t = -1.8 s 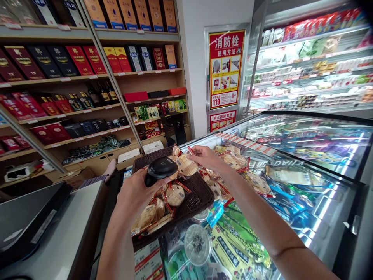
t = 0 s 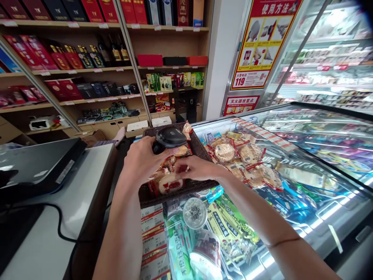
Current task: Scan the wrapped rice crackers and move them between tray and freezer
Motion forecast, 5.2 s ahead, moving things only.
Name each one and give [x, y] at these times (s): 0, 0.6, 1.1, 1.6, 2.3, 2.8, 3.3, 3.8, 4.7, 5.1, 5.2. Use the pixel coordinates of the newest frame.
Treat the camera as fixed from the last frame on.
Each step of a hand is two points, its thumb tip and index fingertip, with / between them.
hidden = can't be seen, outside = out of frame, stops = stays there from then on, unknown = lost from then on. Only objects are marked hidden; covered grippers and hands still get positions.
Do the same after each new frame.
black handheld barcode scanner: [170, 138] [179, 143] [172, 137] [174, 139] [175, 139] [176, 140] [174, 138] [173, 137] [175, 140] stops
wrapped rice cracker: [170, 184] [200, 148] [192, 160] [192, 164] [198, 165] [199, 149] [207, 140] hidden hidden hidden hidden
wrapped rice cracker: hidden [185, 169] [185, 169] [185, 169] [185, 169] [185, 169] [185, 169] [185, 169] [192, 154] [200, 126] [201, 125]
left hand: [176, 148]/[163, 149] [184, 157]/[174, 153] [177, 149]/[163, 153] [179, 150]/[167, 152] [181, 151]/[171, 150] [182, 153]/[173, 151] [180, 150]/[166, 154] [177, 149]/[163, 154] [179, 151]/[169, 152] [181, 153]/[172, 151] [181, 152]/[172, 151]
right hand: [177, 177]/[178, 176] [203, 137]/[204, 132] [186, 156]/[187, 148] [186, 165]/[189, 152] [198, 168]/[203, 152] [203, 136]/[201, 135] [218, 130]/[215, 125] [196, 147]/[198, 145] [193, 152]/[193, 146] [200, 136]/[201, 133] [200, 135]/[201, 132]

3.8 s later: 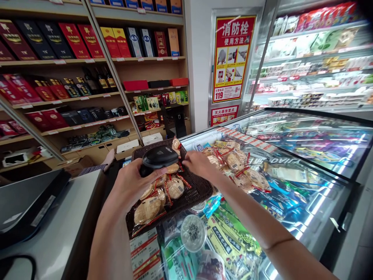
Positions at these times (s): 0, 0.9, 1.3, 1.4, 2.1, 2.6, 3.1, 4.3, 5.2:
wrapped rice cracker: [175, 187] [179, 171] [182, 145] [182, 144] [201, 140] hidden hidden hidden hidden
wrapped rice cracker: hidden hidden hidden hidden [171, 168] [171, 168] [174, 165] [181, 149] [181, 153]
left hand: [165, 169]/[153, 174] [167, 170]/[158, 172] [169, 172]/[162, 171] [169, 170]/[161, 171] [166, 167]/[155, 174] [164, 167]/[150, 175] [165, 167]/[154, 174] [168, 169]/[159, 171] [167, 169]/[157, 173]
right hand: [186, 163]/[188, 160] [184, 168]/[183, 162] [188, 152]/[188, 149] [187, 151]/[188, 148] [211, 144]/[206, 140] [196, 154]/[192, 154] [185, 168]/[178, 170] [193, 146]/[190, 146] [191, 148]/[188, 148]

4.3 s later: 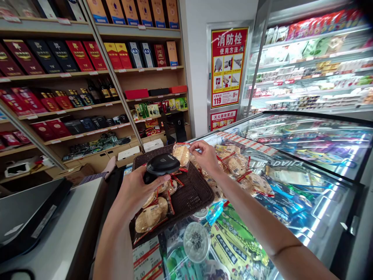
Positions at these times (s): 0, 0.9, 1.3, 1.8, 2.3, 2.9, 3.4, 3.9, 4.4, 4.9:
wrapped rice cracker: [181, 155] [182, 159] [180, 163] [178, 172] [186, 174] [200, 158] [201, 159] [201, 159] [201, 159] hidden
wrapped rice cracker: [148, 219] [148, 219] [148, 219] [148, 219] [148, 219] [148, 219] [148, 219] [146, 220] [167, 179] [168, 181]
right hand: [194, 151]/[191, 152] [191, 154]/[189, 154] [185, 158]/[186, 156] [183, 162]/[183, 159] [192, 164]/[185, 165] [209, 159]/[206, 159] [156, 218]/[158, 214] [156, 228]/[154, 215] [174, 181]/[169, 167] [176, 179]/[171, 170]

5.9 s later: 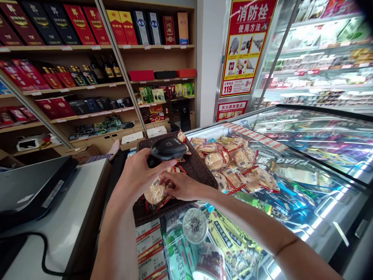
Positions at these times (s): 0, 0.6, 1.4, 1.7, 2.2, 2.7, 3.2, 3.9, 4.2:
black handheld barcode scanner: [168, 149] [160, 144] [168, 151] [158, 145] [158, 145] [158, 145] [159, 146] [165, 149] [163, 149]
wrapped rice cracker: [155, 192] [155, 187] [198, 153] [217, 140] hidden hidden hidden hidden hidden
wrapped rice cracker: [159, 194] [159, 194] [159, 194] [159, 194] [159, 194] [156, 196] [184, 154] [196, 144] [220, 139]
left hand: [174, 160]/[163, 163] [167, 155]/[157, 160] [173, 162]/[164, 166] [166, 155]/[155, 164] [164, 156]/[154, 163] [166, 158]/[154, 160] [167, 157]/[157, 160] [171, 159]/[159, 166] [170, 158]/[157, 165]
right hand: [166, 192]/[162, 187] [168, 186]/[168, 176] [204, 140]/[200, 140] [228, 138]/[225, 134] [166, 187]/[174, 182] [168, 198]/[167, 190] [196, 148]/[192, 150] [209, 139]/[203, 139] [229, 139]/[224, 134]

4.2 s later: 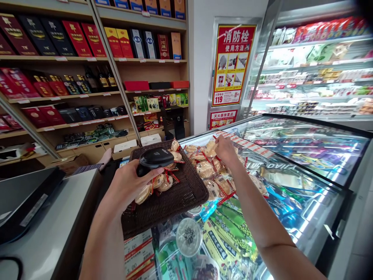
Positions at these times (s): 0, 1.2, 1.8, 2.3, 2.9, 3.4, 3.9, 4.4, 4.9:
black handheld barcode scanner: [156, 159] [155, 158] [156, 159] [156, 160] [154, 158] [148, 158] [151, 158] [160, 161] [154, 158]
wrapped rice cracker: [176, 156] [185, 154] hidden hidden hidden hidden hidden hidden hidden
wrapped rice cracker: hidden hidden [173, 175] [182, 154] [209, 149] hidden hidden hidden hidden
wrapped rice cracker: [175, 145] [175, 145] [175, 145] [175, 145] [175, 145] [172, 148] [177, 144] [192, 153] [220, 138]
left hand: [163, 168]/[150, 175] [161, 168]/[149, 175] [161, 169]/[152, 172] [161, 171]/[154, 171] [157, 168]/[147, 175] [154, 166]/[143, 169] [157, 167]/[146, 171] [164, 174]/[159, 170] [160, 170]/[151, 175]
right hand: [220, 147]/[216, 142] [195, 152]/[188, 155] [168, 188]/[171, 172] [187, 152]/[188, 154] [214, 147]/[215, 142] [176, 147]/[183, 146] [184, 139]/[186, 139] [197, 142]/[198, 144] [229, 135]/[231, 131]

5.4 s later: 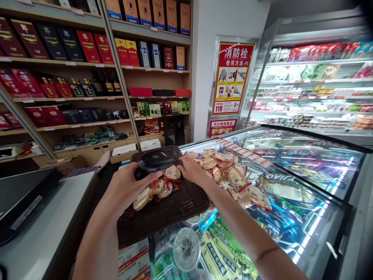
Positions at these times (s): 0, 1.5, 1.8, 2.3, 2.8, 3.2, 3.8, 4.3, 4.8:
black handheld barcode scanner: [156, 161] [159, 164] [164, 168] [158, 162] [152, 160] [154, 162] [156, 163] [162, 165] [167, 166]
wrapped rice cracker: [172, 172] [189, 168] [189, 162] [209, 155] hidden hidden hidden hidden hidden
wrapped rice cracker: hidden hidden hidden [157, 186] [157, 186] [157, 186] [167, 191] [187, 164] [200, 158]
left hand: [160, 173]/[148, 179] [166, 174]/[156, 174] [169, 178]/[161, 179] [161, 175]/[152, 178] [158, 170]/[147, 177] [161, 172]/[151, 175] [160, 175]/[151, 177] [167, 177]/[158, 179] [171, 178]/[163, 177]
right hand: [180, 167]/[178, 160] [204, 167]/[196, 170] [207, 163]/[197, 166] [220, 154]/[212, 155] [188, 174]/[185, 176] [170, 190]/[163, 193] [171, 195]/[178, 180] [197, 155]/[195, 161] [210, 152]/[207, 152]

